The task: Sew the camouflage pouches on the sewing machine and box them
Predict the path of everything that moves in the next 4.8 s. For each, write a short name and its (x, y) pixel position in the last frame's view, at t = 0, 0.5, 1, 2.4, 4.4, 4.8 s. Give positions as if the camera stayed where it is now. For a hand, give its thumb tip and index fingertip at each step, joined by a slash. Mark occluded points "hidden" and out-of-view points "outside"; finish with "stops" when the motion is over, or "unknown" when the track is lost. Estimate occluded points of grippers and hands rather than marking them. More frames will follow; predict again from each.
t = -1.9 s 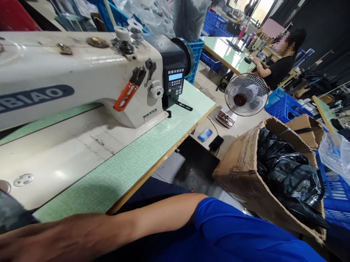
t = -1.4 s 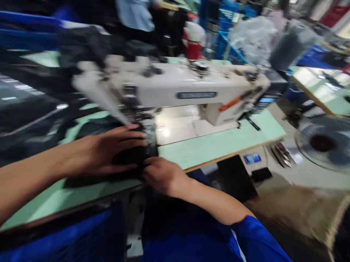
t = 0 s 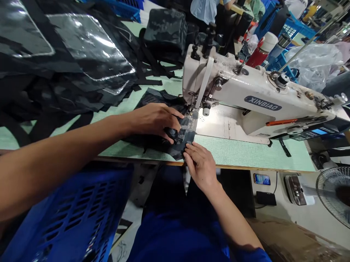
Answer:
camouflage pouch with sewn-on panel: (161, 127) (162, 124) (164, 126) (163, 100) (163, 128) (159, 121)
left hand: (173, 139)/(176, 134) (175, 137)/(177, 134) (174, 140)/(178, 135) (182, 111)/(182, 105) (189, 109)/(181, 111) (192, 130)/(188, 128)
right hand: (183, 153)/(178, 150) (180, 144)/(179, 144) (180, 155)/(180, 148) (189, 124)/(187, 124) (189, 128)/(185, 128) (188, 135)/(185, 136)

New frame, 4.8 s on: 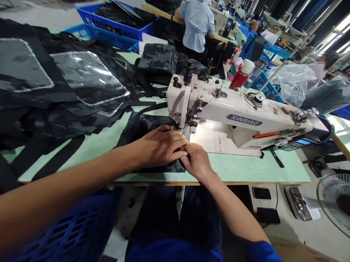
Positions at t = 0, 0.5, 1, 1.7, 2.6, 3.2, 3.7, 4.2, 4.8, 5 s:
camouflage pouch with sewn-on panel: (150, 140) (149, 139) (153, 127) (154, 122) (141, 95) (166, 58) hidden hidden hidden hidden
black strapped panel with clear window: (22, 65) (22, 65) (22, 65) (22, 65) (22, 65) (22, 65) (22, 65) outside (129, 162) (133, 156)
left hand: (184, 148)/(180, 145) (167, 161)/(171, 154) (175, 146)/(174, 141) (176, 135)/(170, 135) (140, 106)/(141, 96) (173, 81)/(179, 79) (164, 100)/(163, 95) (77, 89)/(62, 74) (129, 192)/(144, 173) (135, 184)/(148, 169)
right hand: (180, 152)/(178, 153) (179, 169)/(175, 163) (182, 155)/(178, 151) (182, 145)/(179, 147) (186, 144)/(182, 150) (184, 144)/(182, 149) (185, 143)/(183, 149) (185, 144)/(183, 148) (174, 156)/(173, 150) (169, 159)/(171, 157)

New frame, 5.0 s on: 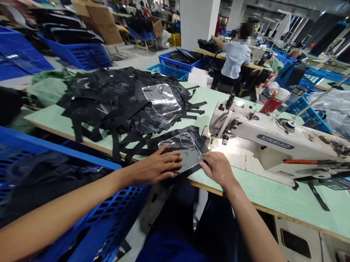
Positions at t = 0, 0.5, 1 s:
black strapped panel with clear window: (180, 151) (190, 150) (191, 148)
left hand: (172, 175)/(182, 166) (169, 144)/(164, 139) (168, 136)/(166, 135)
right hand: (199, 162)/(200, 161) (210, 153)/(211, 162) (208, 154)/(208, 159)

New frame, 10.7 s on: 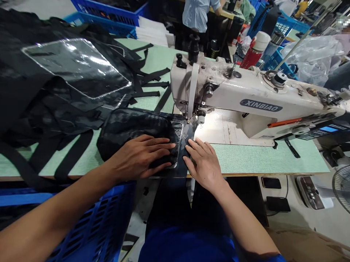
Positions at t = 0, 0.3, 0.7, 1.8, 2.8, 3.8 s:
black strapped panel with clear window: (178, 142) (178, 141) (179, 140) (177, 129) (174, 130) (178, 132)
camouflage zippered pouch: (137, 137) (137, 137) (137, 137) (148, 113) (149, 110) (150, 109)
left hand: (167, 160)/(172, 156) (167, 160)/(172, 156) (167, 161)/(174, 156) (180, 135)/(184, 130) (176, 134)/(180, 128) (178, 134)/(180, 130)
right hand: (185, 156)/(181, 148) (185, 157)/(182, 147) (186, 157)/(182, 147) (192, 131)/(190, 132) (186, 134)/(190, 133) (186, 147)/(181, 142)

